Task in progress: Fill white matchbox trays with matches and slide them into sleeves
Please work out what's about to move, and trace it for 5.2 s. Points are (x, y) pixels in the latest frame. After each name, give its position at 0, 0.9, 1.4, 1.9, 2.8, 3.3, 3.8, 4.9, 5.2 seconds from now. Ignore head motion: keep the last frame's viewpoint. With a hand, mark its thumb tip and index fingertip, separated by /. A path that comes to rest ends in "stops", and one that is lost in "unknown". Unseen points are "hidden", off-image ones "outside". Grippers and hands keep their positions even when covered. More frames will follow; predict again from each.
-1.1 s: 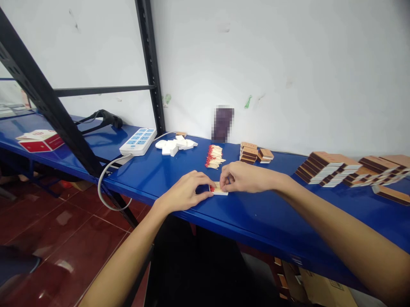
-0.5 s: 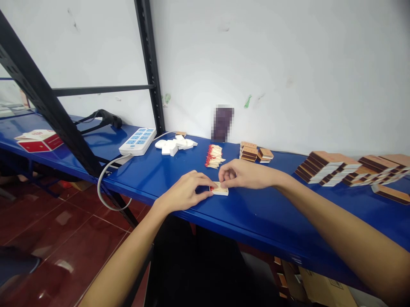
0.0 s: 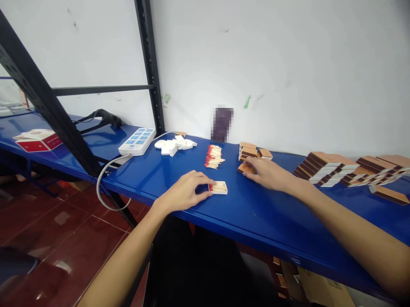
brown matchbox sleeve: (246, 169) (219, 189) (233, 188) (291, 176) stops
brown matchbox sleeve: hidden hidden hidden hidden (248, 150) (248, 168) (250, 176) stops
empty white matchbox tray: hidden hidden hidden hidden hidden (180, 148) (205, 174) stops
left hand: (213, 193)/(218, 184) (215, 199)/(218, 178) (219, 201)/(217, 179) (218, 190)/(216, 182) (183, 148)/(183, 142) (183, 152)/(181, 145) (209, 169)/(202, 172) (183, 151)/(183, 150) (184, 145)/(186, 149)
right hand: (244, 172)/(244, 167) (221, 197)/(219, 187) (238, 196)/(230, 188) (292, 181)/(292, 182) (249, 156)/(243, 148) (253, 173)/(243, 167) (241, 175)/(234, 170) (180, 140)/(178, 145) (199, 140)/(193, 139)

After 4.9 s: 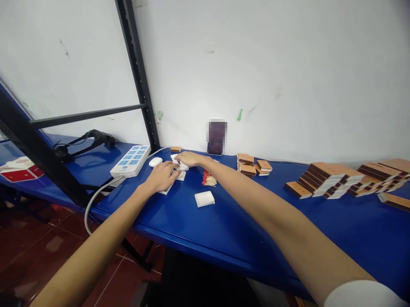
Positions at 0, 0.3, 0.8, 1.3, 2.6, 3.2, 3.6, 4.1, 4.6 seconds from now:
left hand: (180, 169)/(180, 167) (180, 166)/(182, 169) (191, 190)/(180, 200) (198, 201)/(198, 204) (208, 215)/(208, 200) (209, 216)/(209, 196) (209, 215)/(210, 194) (209, 217)/(209, 198) (209, 216)/(210, 199)
right hand: (176, 157)/(175, 162) (196, 157)/(189, 157) (222, 181)/(220, 178) (224, 180)/(221, 176) (219, 188)/(215, 189) (213, 189)/(210, 182) (210, 190)/(210, 190) (227, 194)/(219, 190) (223, 191)/(221, 190)

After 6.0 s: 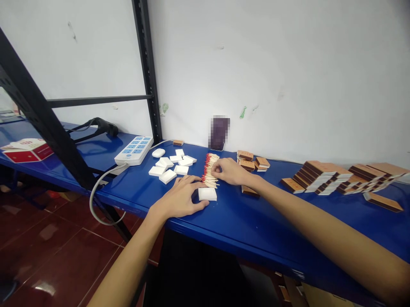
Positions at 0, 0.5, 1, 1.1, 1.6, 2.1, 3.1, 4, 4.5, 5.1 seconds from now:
left hand: (208, 202)/(210, 187) (208, 204)/(209, 191) (211, 209)/(208, 185) (211, 210)/(206, 186) (211, 208)/(208, 188) (211, 208)/(208, 187) (201, 189)/(206, 186) stops
right hand: (214, 173)/(214, 177) (218, 178)/(218, 182) (215, 187)/(215, 189) (215, 186)/(216, 188) (216, 186)/(216, 189) (217, 188)/(216, 192) (221, 182)/(227, 190) (219, 185)/(214, 189) (219, 187)/(210, 190) (219, 188)/(211, 191)

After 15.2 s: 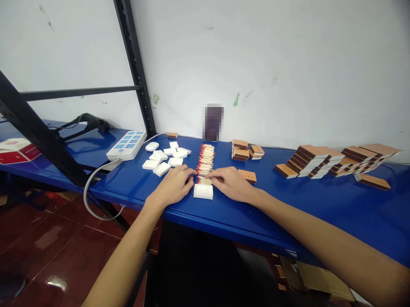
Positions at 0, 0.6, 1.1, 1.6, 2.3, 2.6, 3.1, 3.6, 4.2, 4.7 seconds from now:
left hand: (193, 177)/(198, 174) (194, 176)/(200, 178) (201, 179)/(201, 179) (203, 180)/(202, 177) (203, 179)/(200, 181) (202, 179)/(202, 180) (202, 179)/(199, 181) (195, 179)/(198, 181) (201, 178)/(201, 180) (201, 182)/(199, 186)
right hand: (214, 178)/(203, 179) (212, 179)/(205, 180) (207, 183)/(206, 180) (206, 180)/(206, 183) (205, 179)/(204, 181) (205, 179)/(207, 182) (204, 179)/(206, 182) (207, 179)/(209, 182) (207, 177)/(213, 181) (209, 182)/(215, 186)

